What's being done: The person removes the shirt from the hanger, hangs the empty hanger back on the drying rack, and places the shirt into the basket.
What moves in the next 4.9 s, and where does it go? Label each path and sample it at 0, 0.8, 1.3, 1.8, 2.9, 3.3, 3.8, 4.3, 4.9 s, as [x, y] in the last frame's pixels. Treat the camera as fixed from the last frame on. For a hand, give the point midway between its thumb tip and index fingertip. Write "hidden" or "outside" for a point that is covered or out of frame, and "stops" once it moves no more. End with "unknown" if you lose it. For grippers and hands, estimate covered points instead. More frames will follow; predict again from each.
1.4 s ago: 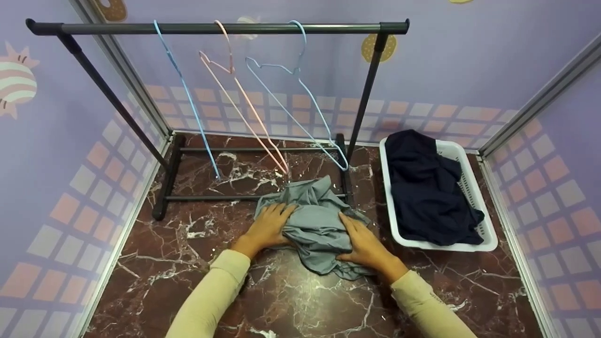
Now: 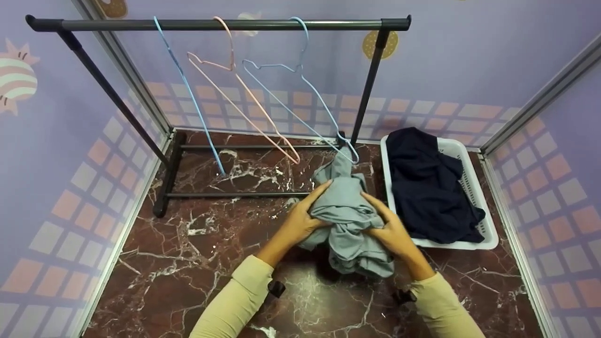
grey-green shirt: [346, 218] [411, 205] [453, 186] [449, 180] [440, 181] [443, 182] [445, 185] [446, 184] [436, 186]
left hand: [330, 198] [384, 193] [428, 162] [410, 150] [350, 172] unknown
right hand: [358, 207] [425, 196] [472, 175] [468, 170] [390, 167] [390, 177] [389, 185] [389, 185] [444, 162]

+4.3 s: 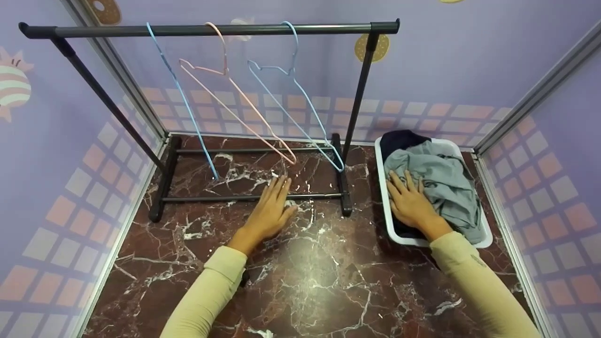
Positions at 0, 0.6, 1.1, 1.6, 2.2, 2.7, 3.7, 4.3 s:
grey-green shirt: [439, 184] [429, 186] [425, 183] [419, 184] [418, 182] [424, 187] [417, 184] [443, 192]
left hand: [289, 189] [279, 187] [277, 188] [275, 190] [271, 191] [278, 191] [276, 201] [274, 203]
right hand: [384, 186] [437, 162] [437, 169] [435, 181] [440, 177] [431, 142] [386, 147] [381, 165]

